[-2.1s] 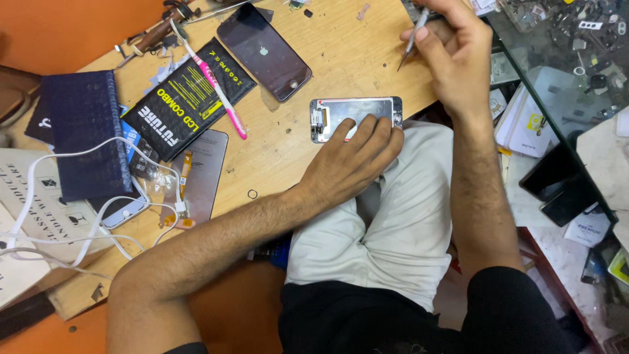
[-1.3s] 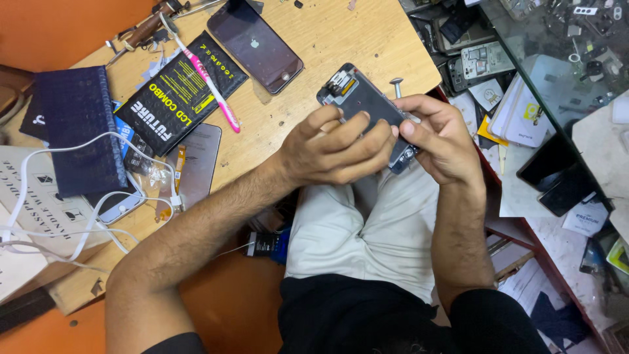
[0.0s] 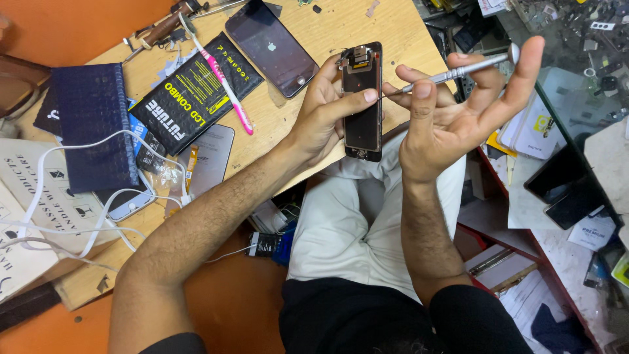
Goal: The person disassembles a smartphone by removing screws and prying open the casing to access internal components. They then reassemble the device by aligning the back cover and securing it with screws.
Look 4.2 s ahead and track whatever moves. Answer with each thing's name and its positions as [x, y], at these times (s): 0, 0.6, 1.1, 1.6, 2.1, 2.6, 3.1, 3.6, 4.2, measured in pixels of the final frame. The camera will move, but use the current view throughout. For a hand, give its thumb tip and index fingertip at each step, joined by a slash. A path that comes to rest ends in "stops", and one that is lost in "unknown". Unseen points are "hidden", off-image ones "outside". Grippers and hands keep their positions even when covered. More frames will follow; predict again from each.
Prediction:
phone screen assembly with metal backplate: [363, 102] [360, 101] [355, 98] [354, 96] [356, 93] [357, 84] [350, 79] stops
silver precision screwdriver: [452, 74] [441, 93] [436, 67] [438, 55] [452, 22] [446, 24] [440, 26] [442, 61] [442, 88]
left hand: [371, 94]/[367, 57] [370, 89]/[368, 60] [364, 85]/[358, 58] [363, 85]/[357, 59] [361, 85]/[354, 54] [366, 90]/[342, 41] [365, 91]/[339, 31] [366, 93]/[347, 39] [360, 93]/[344, 41]
right hand: [424, 81]/[527, 72] [422, 90]/[504, 84] [439, 56]/[509, 34] [441, 62]/[513, 24] [451, 31]/[545, 4] [390, 26]/[403, 5] [430, 38]/outside [410, 83]/[510, 54] [416, 101]/[517, 74]

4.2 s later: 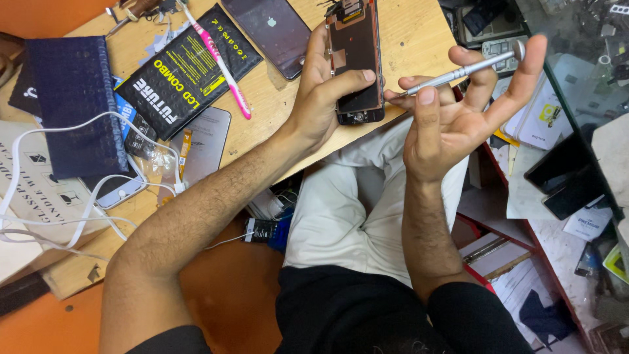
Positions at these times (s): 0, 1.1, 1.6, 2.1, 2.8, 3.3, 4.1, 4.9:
phone screen assembly with metal backplate: [355, 61] [353, 60] [355, 60] [355, 60] [359, 62] [394, 56] [362, 93] [356, 101]
silver precision screwdriver: [456, 74] [447, 77] [453, 78] [464, 79] hidden hidden [514, 77] [462, 38]
left hand: [365, 76]/[350, 16] [365, 73]/[352, 23] [365, 73]/[350, 17] [365, 73]/[349, 20] [360, 81]/[349, 29] [377, 79]/[358, 27] [363, 55]/[375, 52] [363, 51]/[374, 57]
right hand: [426, 88]/[539, 62] [450, 80]/[532, 55] [447, 87]/[531, 64] [439, 86]/[552, 76] outside outside [504, 105]/[504, 59] [431, 49]/[548, 46]

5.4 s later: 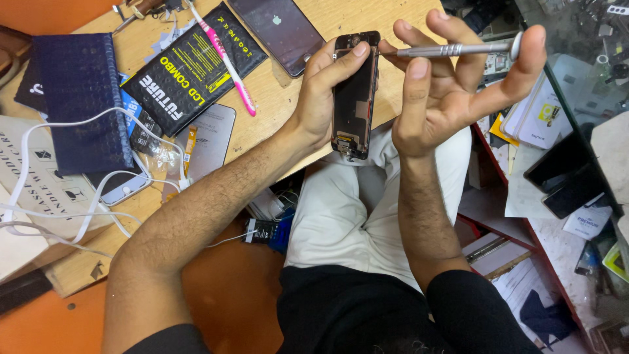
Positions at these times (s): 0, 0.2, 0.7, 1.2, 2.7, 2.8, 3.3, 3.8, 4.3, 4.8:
phone screen assembly with metal backplate: [355, 95] [353, 96] [353, 94] [353, 97] [361, 73] [359, 71] stops
silver precision screwdriver: [450, 50] [445, 49] [448, 38] [447, 37] outside outside [456, 66] [457, 53] [447, 69] [449, 53]
left hand: [361, 45]/[368, 53] [360, 43]/[365, 56] [358, 43]/[366, 53] [357, 46]/[365, 58] [366, 43]/[364, 26] [362, 40]/[360, 20] [368, 58]/[368, 26] [369, 58]/[371, 24] [368, 59]/[371, 32] [370, 58]/[374, 37]
right hand: [419, 59]/[536, 56] [428, 55]/[528, 43] [445, 37]/[535, 20] [462, 37]/[548, 8] outside outside [421, 75]/[538, 68] [420, 63]/[531, 62] [431, 70]/[523, 66] [461, 49]/[528, 36]

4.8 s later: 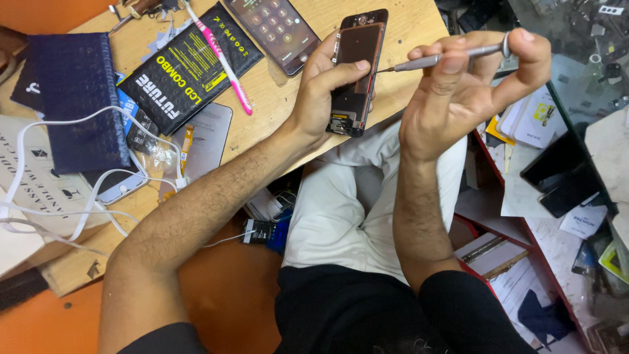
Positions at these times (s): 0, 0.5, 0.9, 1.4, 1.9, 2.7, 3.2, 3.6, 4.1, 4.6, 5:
silver precision screwdriver: [444, 58] [442, 56] [449, 50] outside outside [443, 96] [437, 107] [434, 114] [424, 108] [423, 105] [428, 103]
left hand: [367, 63]/[370, 42] [365, 62]/[368, 43] [365, 62]/[370, 37] [361, 67]/[361, 26] [369, 69]/[362, 16] [363, 64]/[357, 17] [362, 61]/[358, 16] [360, 60]/[356, 17] [357, 59]/[354, 18] [358, 59]/[357, 18] [361, 60]/[364, 22]
right hand: [456, 55]/[522, 42] [451, 51]/[525, 30] [425, 59]/[531, 37] outside [410, 12]/outside [410, 108]/[517, 90] [407, 113]/[509, 107] [416, 116]/[491, 112] [401, 110]/[477, 104] [427, 115]/[489, 96] [443, 107]/[484, 87]

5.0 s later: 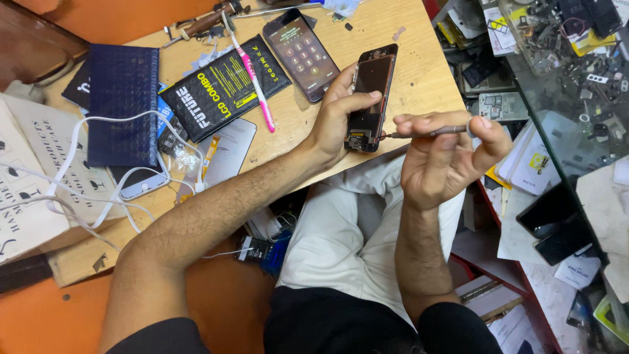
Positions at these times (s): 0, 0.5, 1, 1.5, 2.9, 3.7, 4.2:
phone screen assembly with metal backplate: [371, 98] [371, 93] [369, 94] [370, 90] [368, 93] [372, 106] [372, 118]
silver precision screwdriver: [432, 132] [438, 125] [436, 126] [450, 119] [474, 78] [464, 35] [458, 99]
left hand: [375, 93]/[379, 64] [378, 88]/[383, 58] [375, 88]/[381, 56] [375, 86]/[379, 51] [375, 90]/[376, 57] [381, 103]/[363, 64] [378, 142]/[388, 89]
right hand: [444, 136]/[479, 122] [440, 129]/[477, 113] [430, 127]/[479, 112] [434, 117]/[532, 106] [449, 82]/[465, 64] [442, 46]/[470, 10] [437, 111]/[426, 110]

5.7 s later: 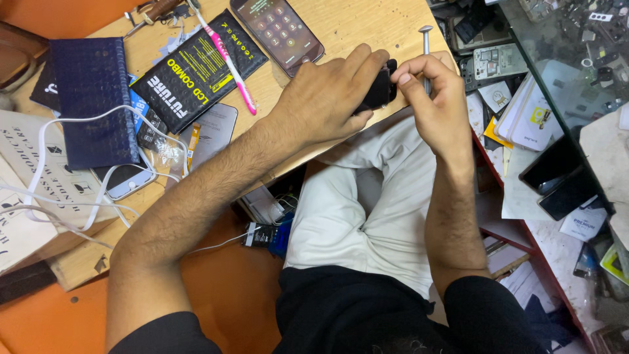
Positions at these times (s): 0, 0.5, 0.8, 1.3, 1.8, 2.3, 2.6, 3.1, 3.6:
phone screen assembly with metal backplate: [365, 93] [364, 101] [356, 102] [356, 99] [354, 103] [393, 64] [373, 66] [366, 97] [366, 100]
silver precision screwdriver: [427, 69] [420, 79] [424, 76] [425, 75] [429, 75] [423, 92] [419, 102] [483, 38] [476, 58]
left hand: [369, 111]/[380, 55] [377, 120]/[371, 63] [362, 54]/[361, 56] [340, 38]/[350, 10] [357, 52]/[361, 51] [348, 28]/[371, 12] [368, 44]/[362, 10] [373, 67]/[382, 35] [374, 70]/[383, 39]
right hand: [401, 76]/[396, 78] [385, 90]/[403, 82] [390, 81]/[406, 73] [390, 80]/[402, 71] [387, 92]/[399, 70] [428, 75]/[430, 78] [408, 97]/[411, 92] [457, 47]/[564, 34] [449, 59]/[565, 59]

